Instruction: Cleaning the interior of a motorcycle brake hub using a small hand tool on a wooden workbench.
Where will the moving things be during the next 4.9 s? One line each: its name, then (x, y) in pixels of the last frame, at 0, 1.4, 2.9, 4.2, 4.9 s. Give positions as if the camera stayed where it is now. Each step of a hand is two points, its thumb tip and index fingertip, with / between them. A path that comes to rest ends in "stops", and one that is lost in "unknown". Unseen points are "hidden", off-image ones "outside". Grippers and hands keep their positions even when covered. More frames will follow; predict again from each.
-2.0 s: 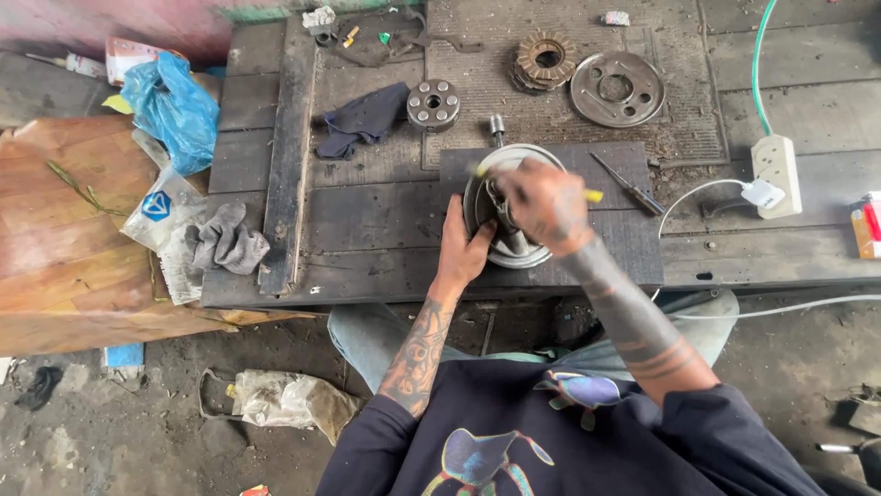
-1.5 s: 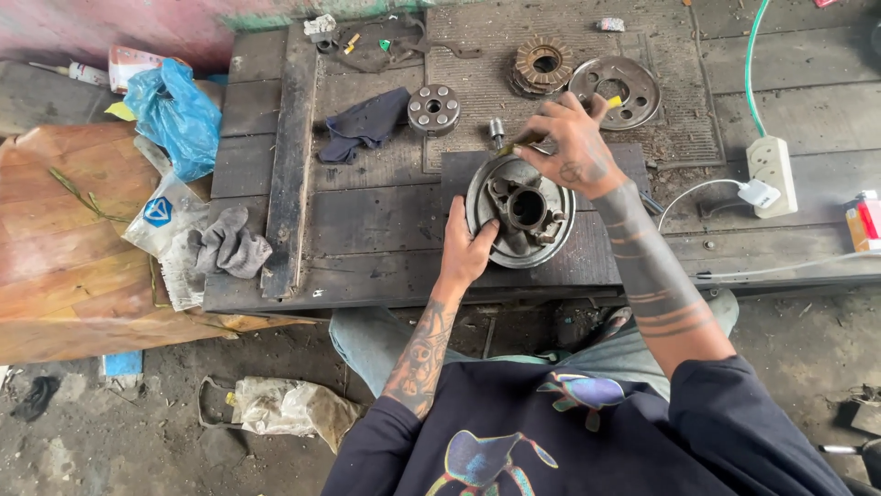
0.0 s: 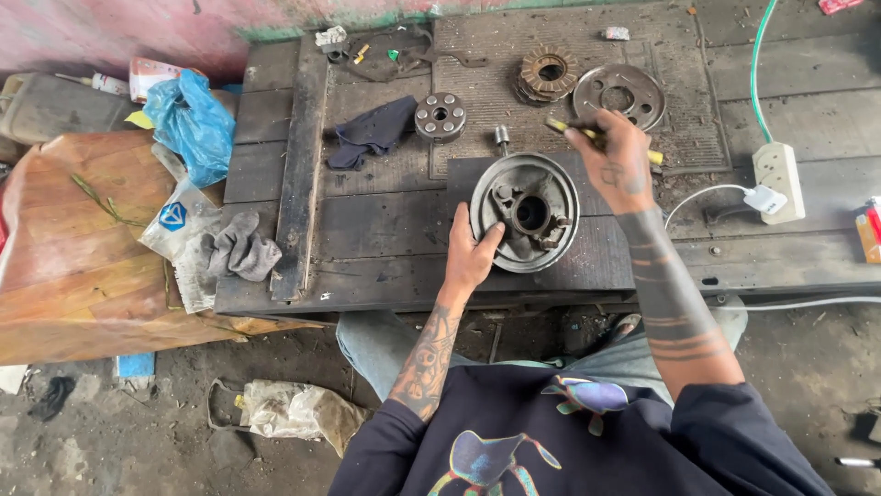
small yellow-handled wire brush: (603, 141) (607, 256) (600, 247) (632, 221) (613, 228)
left hand: (503, 222)/(493, 206) (505, 203)/(479, 174) (527, 246)/(486, 208) (504, 237)/(476, 184) (502, 236)/(478, 184)
right hand: (564, 136)/(573, 131) (575, 257)/(579, 257) (569, 261)/(570, 259) (595, 234)/(595, 227) (578, 242)/(578, 242)

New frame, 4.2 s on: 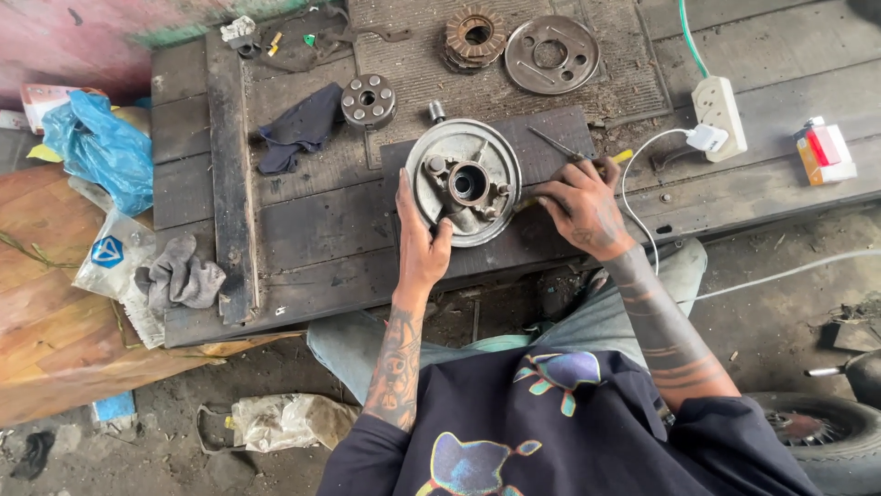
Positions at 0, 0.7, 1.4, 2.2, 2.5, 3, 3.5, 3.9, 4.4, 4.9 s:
small yellow-handled wire brush: (573, 182) (556, 191) (571, 180) (552, 191) (574, 170) (569, 141) (554, 137) (536, 107) (528, 104) (536, 105)
right hand: (538, 201)/(537, 194) (524, 211)/(524, 212) (533, 205)/(534, 203) (521, 212)/(519, 210) (535, 192)/(539, 190) (528, 163)/(527, 167) (512, 160)/(515, 154) (499, 129)/(498, 143) (512, 143)/(496, 148) (509, 131)/(510, 147)

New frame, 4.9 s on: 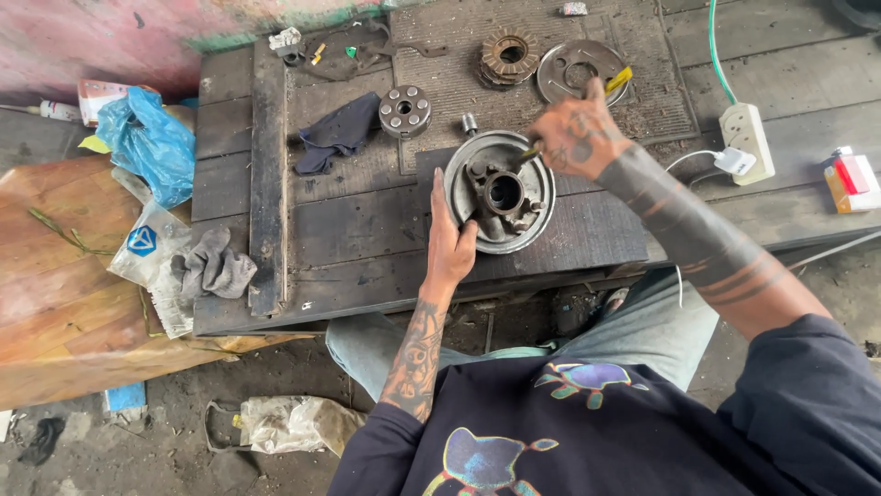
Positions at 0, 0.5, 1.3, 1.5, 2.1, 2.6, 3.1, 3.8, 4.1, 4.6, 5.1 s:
small yellow-handled wire brush: (571, 120) (574, 117) (579, 120) (580, 126) (584, 133) (564, 144) (552, 160) (565, 183) (562, 176) (592, 173) (563, 158)
right hand: (543, 144)/(543, 159) (549, 139)/(537, 150) (556, 141)/(549, 143) (545, 155)/(542, 147) (542, 146)/(545, 135) (524, 150)/(530, 141) (519, 154)/(517, 149) (538, 167)/(538, 165) (536, 162)/(535, 158) (564, 164)/(560, 160) (527, 157)/(531, 153)

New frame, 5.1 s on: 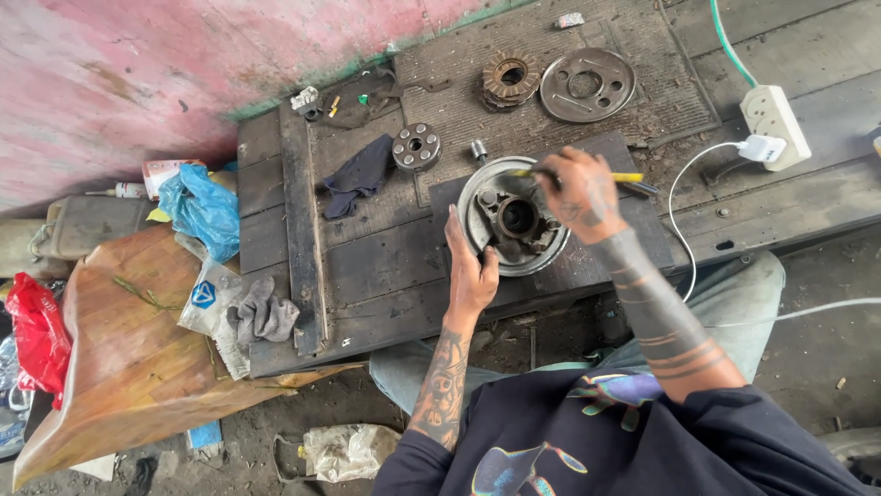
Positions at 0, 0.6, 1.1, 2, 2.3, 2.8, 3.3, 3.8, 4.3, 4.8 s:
small yellow-handled wire brush: (573, 175) (576, 181) (567, 187) (549, 182) (568, 181) (628, 180) (609, 112) (595, 92) (576, 115) (559, 130)
right hand: (536, 179)/(540, 174) (539, 177)/(543, 178) (532, 184)/(532, 179) (518, 183)/(516, 179) (531, 179)/(536, 177) (593, 177)/(596, 172) (566, 130)/(566, 129) (548, 118)/(554, 120) (534, 153)/(543, 159) (525, 168)/(534, 159)

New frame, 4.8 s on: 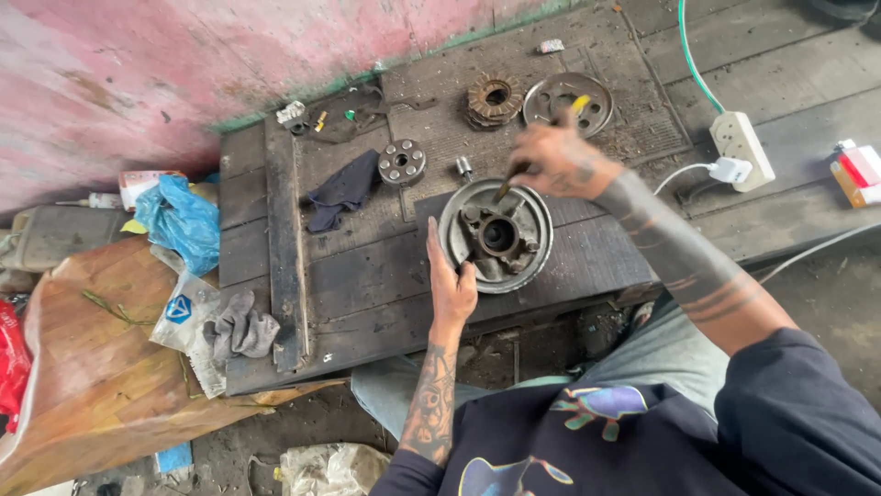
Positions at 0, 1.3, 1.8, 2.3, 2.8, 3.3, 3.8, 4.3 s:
small yellow-handled wire brush: (541, 149) (579, 187) (587, 192) (599, 189) (598, 229) (599, 242) (594, 277) (607, 281)
left hand: (466, 266)/(432, 219) (480, 275)/(432, 245) (461, 214)/(450, 195) (460, 239)/(441, 207) (456, 240)/(439, 209) (457, 245)/(437, 216) (453, 245)/(433, 217) (456, 248)/(433, 223)
right hand: (509, 185)/(517, 176) (547, 196)/(553, 190) (549, 203)/(555, 199) (564, 202)/(568, 196) (562, 230)/(566, 222) (563, 242)/(569, 236) (572, 267)/(571, 263) (581, 245)/(581, 245)

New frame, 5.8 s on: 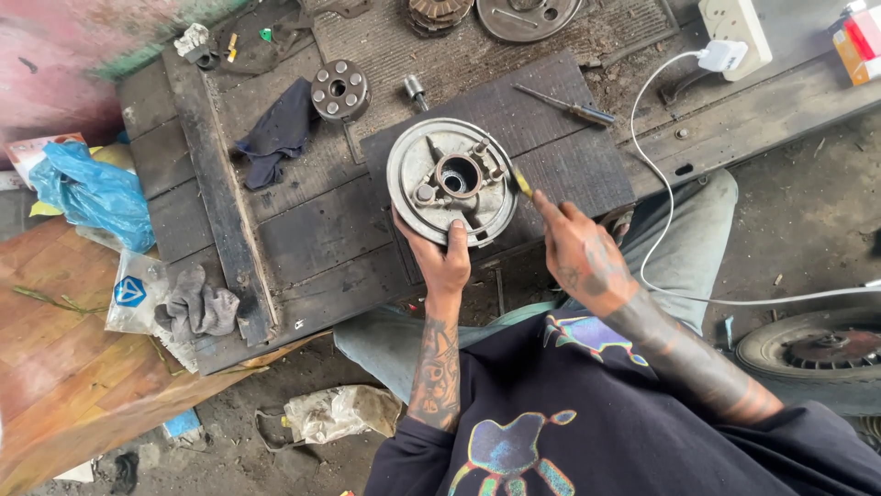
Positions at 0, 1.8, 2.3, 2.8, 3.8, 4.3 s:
small yellow-handled wire brush: (548, 223) (526, 171) (526, 171) (526, 171) (528, 161) (552, 247)

